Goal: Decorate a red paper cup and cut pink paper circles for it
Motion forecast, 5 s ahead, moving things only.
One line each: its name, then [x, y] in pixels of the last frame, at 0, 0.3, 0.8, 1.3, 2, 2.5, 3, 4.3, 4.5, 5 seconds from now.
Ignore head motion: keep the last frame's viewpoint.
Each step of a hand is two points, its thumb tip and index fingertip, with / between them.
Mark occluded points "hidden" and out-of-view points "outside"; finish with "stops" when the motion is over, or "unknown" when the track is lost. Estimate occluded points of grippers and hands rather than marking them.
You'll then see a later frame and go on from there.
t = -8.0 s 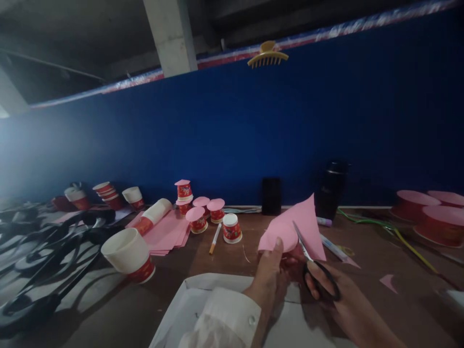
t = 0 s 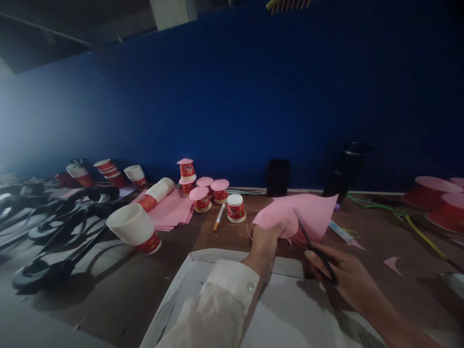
right hand: [304, 248]/[297, 249] [304, 249]/[297, 251] [304, 249]/[299, 254] [302, 249]/[295, 252] [304, 249]/[306, 261] [304, 249]/[306, 263] [304, 251]/[304, 260] [305, 251]/[311, 267] [306, 251]/[306, 263] [306, 251]/[306, 261]

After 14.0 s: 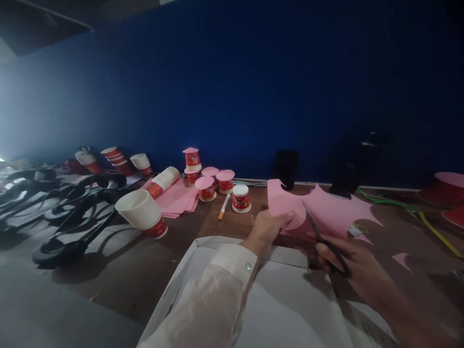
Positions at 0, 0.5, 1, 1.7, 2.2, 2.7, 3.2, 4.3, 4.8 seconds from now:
right hand: [315, 241]/[308, 244] [313, 240]/[311, 248] [314, 240]/[319, 257] [313, 239]/[320, 257] [315, 239]/[311, 246] [315, 241]/[307, 243] [314, 240]/[304, 237] [311, 238]/[305, 241] [312, 238]/[305, 241]

